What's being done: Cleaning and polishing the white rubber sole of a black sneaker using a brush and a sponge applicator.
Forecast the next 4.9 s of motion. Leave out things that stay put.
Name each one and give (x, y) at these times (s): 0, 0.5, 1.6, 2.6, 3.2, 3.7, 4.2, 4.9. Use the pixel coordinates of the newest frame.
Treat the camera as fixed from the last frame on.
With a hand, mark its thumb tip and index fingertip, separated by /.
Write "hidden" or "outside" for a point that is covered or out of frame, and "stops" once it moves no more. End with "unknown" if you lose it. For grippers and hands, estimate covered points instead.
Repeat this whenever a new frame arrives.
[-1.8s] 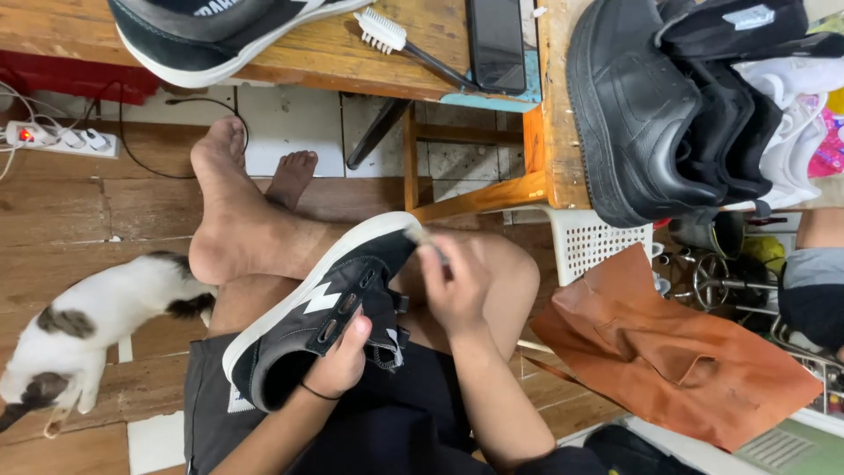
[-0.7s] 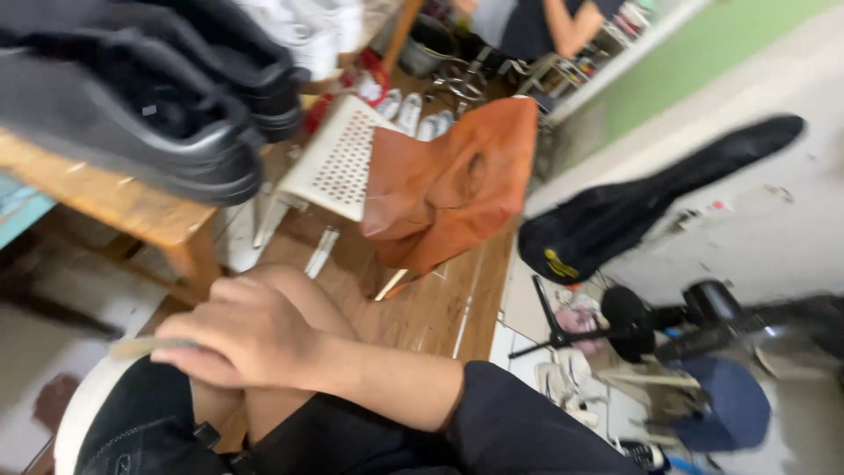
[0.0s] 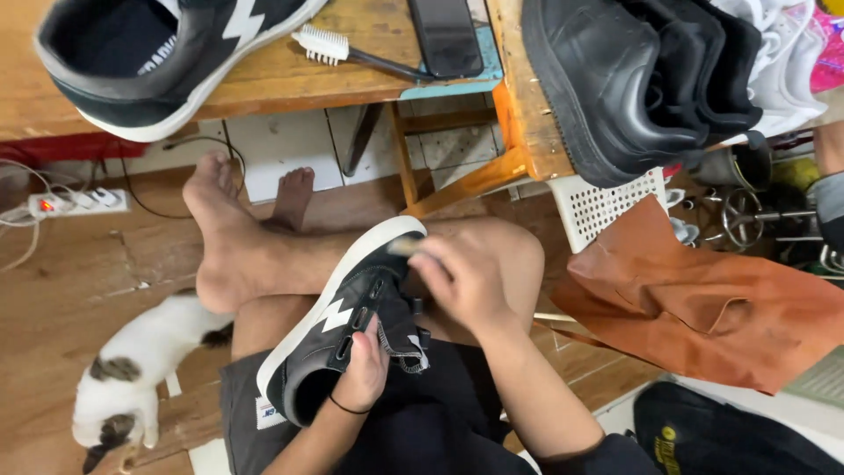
small beige-tipped cleaning brush: (411, 248) (440, 242) (421, 252) (360, 285) (402, 250) (410, 249) (423, 245) (431, 246)
left hand: (352, 334)/(392, 288) (416, 353)/(419, 302) (439, 341)/(425, 299) (436, 331)/(415, 300) (437, 328)/(417, 284) (437, 330)/(415, 293) (437, 332)/(416, 304) (433, 337)/(415, 290)
right hand: (422, 248)/(424, 245) (434, 248)/(431, 239) (422, 256)/(421, 246) (382, 281)/(376, 270) (413, 254)/(407, 242) (419, 250)/(410, 247) (430, 249)/(425, 243) (431, 252)/(425, 243)

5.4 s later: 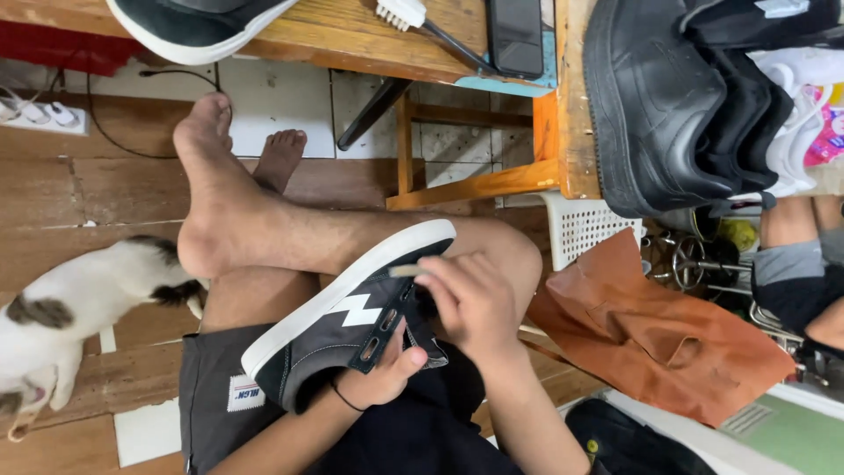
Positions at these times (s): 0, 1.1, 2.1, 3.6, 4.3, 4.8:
black sneaker with white sole and lightning bolt: (350, 317) (352, 311) (351, 302) (360, 273) (341, 292) (347, 296)
small beige-tipped cleaning brush: (409, 270) (497, 233) (458, 237) (428, 235) (445, 237) (429, 249)
left hand: (424, 351)/(424, 287) (404, 349)/(417, 299) (387, 337)/(399, 302) (325, 290)/(413, 260) (340, 298)/(392, 272) (361, 300)/(410, 262)
right hand: (434, 268)/(425, 262) (491, 242)/(487, 235) (468, 244)/(461, 238) (441, 241)/(444, 229) (449, 244)/(450, 238) (440, 255)/(436, 246)

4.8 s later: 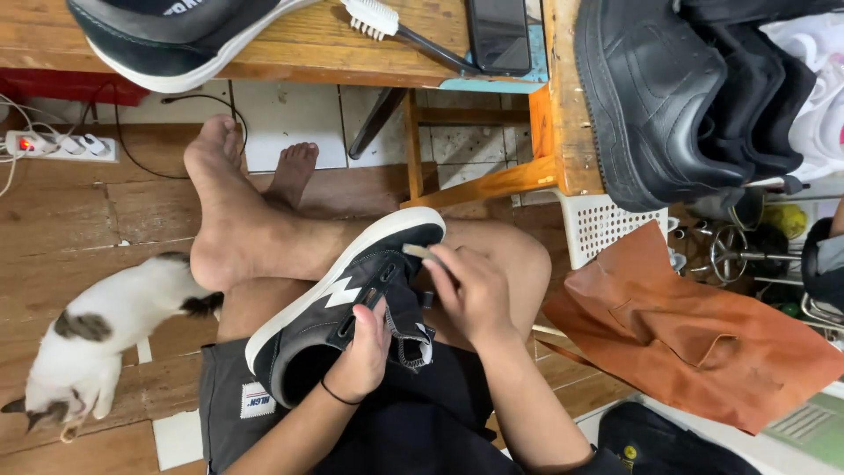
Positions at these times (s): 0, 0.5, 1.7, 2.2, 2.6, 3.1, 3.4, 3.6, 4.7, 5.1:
small beige-tipped cleaning brush: (422, 253) (429, 247) (425, 253) (425, 246) (430, 239) (411, 255) (422, 236) (413, 244) (409, 254) (454, 211)
left hand: (354, 307)/(408, 267) (358, 300)/(413, 263) (354, 297)/(408, 262) (348, 293)/(403, 264) (336, 285)/(395, 270) (330, 280)/(398, 262) (338, 279)/(408, 262) (333, 276)/(398, 261) (334, 277)/(400, 263) (340, 279)/(401, 262)
right hand: (434, 259)/(430, 250) (438, 256)/(433, 239) (438, 255)/(433, 247) (439, 250)/(429, 240) (438, 249)/(437, 241) (428, 253)/(417, 244) (434, 244)/(427, 235) (433, 245)/(420, 233) (426, 252)/(414, 241) (466, 224)/(454, 216)

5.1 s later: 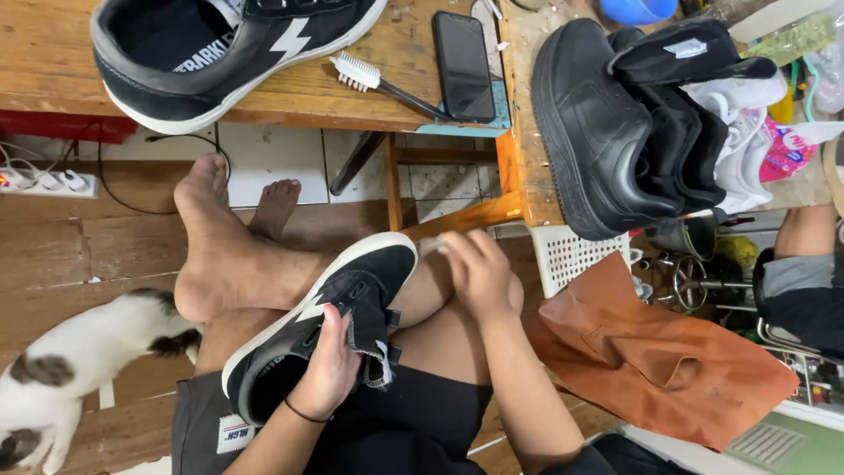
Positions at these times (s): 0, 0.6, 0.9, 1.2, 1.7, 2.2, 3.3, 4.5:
small beige-tipped cleaning brush: (433, 244) (434, 241) (439, 242) (433, 250) (425, 253) (417, 265) (402, 291) (419, 264)
right hand: (444, 256)/(433, 249) (438, 247)/(430, 244) (457, 239)/(446, 232) (443, 253)/(439, 258) (437, 250)/(427, 245) (431, 256)/(431, 275) (423, 271)/(417, 275) (436, 258)/(436, 263)

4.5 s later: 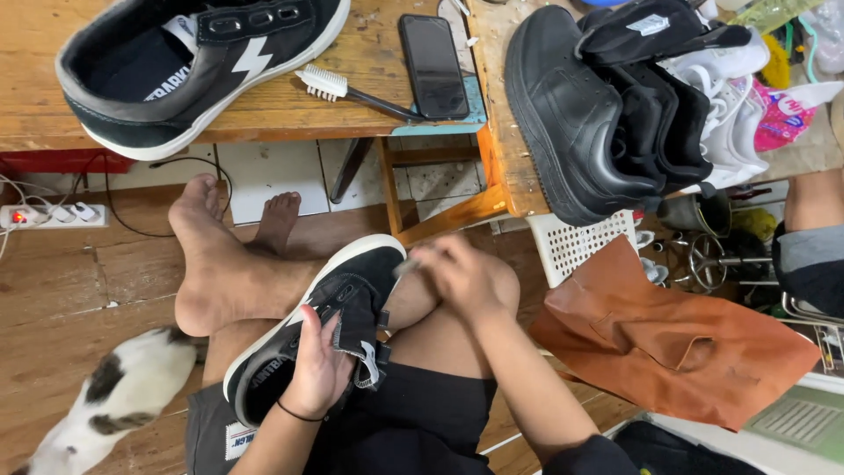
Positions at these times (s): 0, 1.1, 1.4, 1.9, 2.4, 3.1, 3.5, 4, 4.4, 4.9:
black sneaker with white sole and lightning bolt: (310, 329) (308, 327) (309, 329) (309, 331) (309, 332) (307, 331) (306, 333) (316, 343) (325, 356) (318, 353)
small beige-tipped cleaning brush: (407, 265) (417, 269) (429, 246) (402, 271) (381, 282) (406, 250) (394, 267) (372, 306) (399, 302) (425, 305)
left hand: (301, 310)/(369, 296) (298, 308)/(367, 295) (301, 308)/(364, 294) (311, 309)/(377, 298) (312, 309)/(378, 298) (310, 308)/(376, 294) (313, 309)/(380, 305) (361, 340)/(379, 306) (403, 373)/(394, 320) (376, 376)/(388, 323)
right hand: (424, 259)/(424, 263) (435, 269)/(424, 261) (441, 258)/(432, 245) (408, 285)/(401, 273) (396, 288)/(393, 273) (410, 264)/(408, 251) (399, 282)/(392, 265) (386, 315)/(385, 297) (397, 320)/(404, 307) (427, 318)/(431, 303)

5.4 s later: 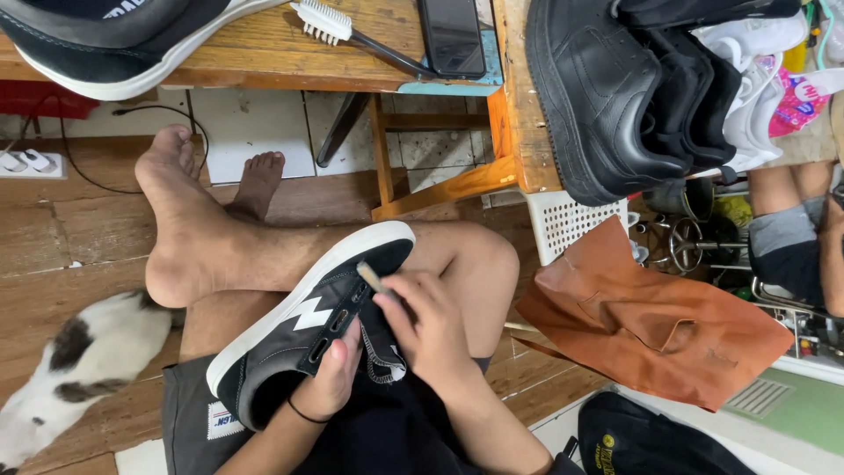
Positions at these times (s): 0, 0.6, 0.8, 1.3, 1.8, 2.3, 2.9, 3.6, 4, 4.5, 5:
small beige-tipped cleaning brush: (376, 282) (403, 269) (381, 286) (410, 274) (395, 280) (350, 308) (364, 290) (383, 266) (364, 261) (361, 263) (356, 265)
left hand: (336, 340)/(379, 282) (340, 344)/(372, 277) (343, 344)/(379, 281) (361, 355)/(396, 299) (372, 360)/(393, 314) (365, 368)/(384, 311) (349, 367)/(382, 294) (353, 364)/(389, 305) (334, 359)/(373, 282) stops
right hand: (386, 291)/(385, 279) (404, 284)/(404, 274) (390, 296)/(392, 281) (411, 288)/(414, 275) (395, 296)/(401, 284) (357, 318)/(361, 304) (362, 307)/(364, 294) (401, 259)/(394, 252) (383, 254)/(374, 249) (379, 255)/(369, 251) (375, 258)/(365, 251)

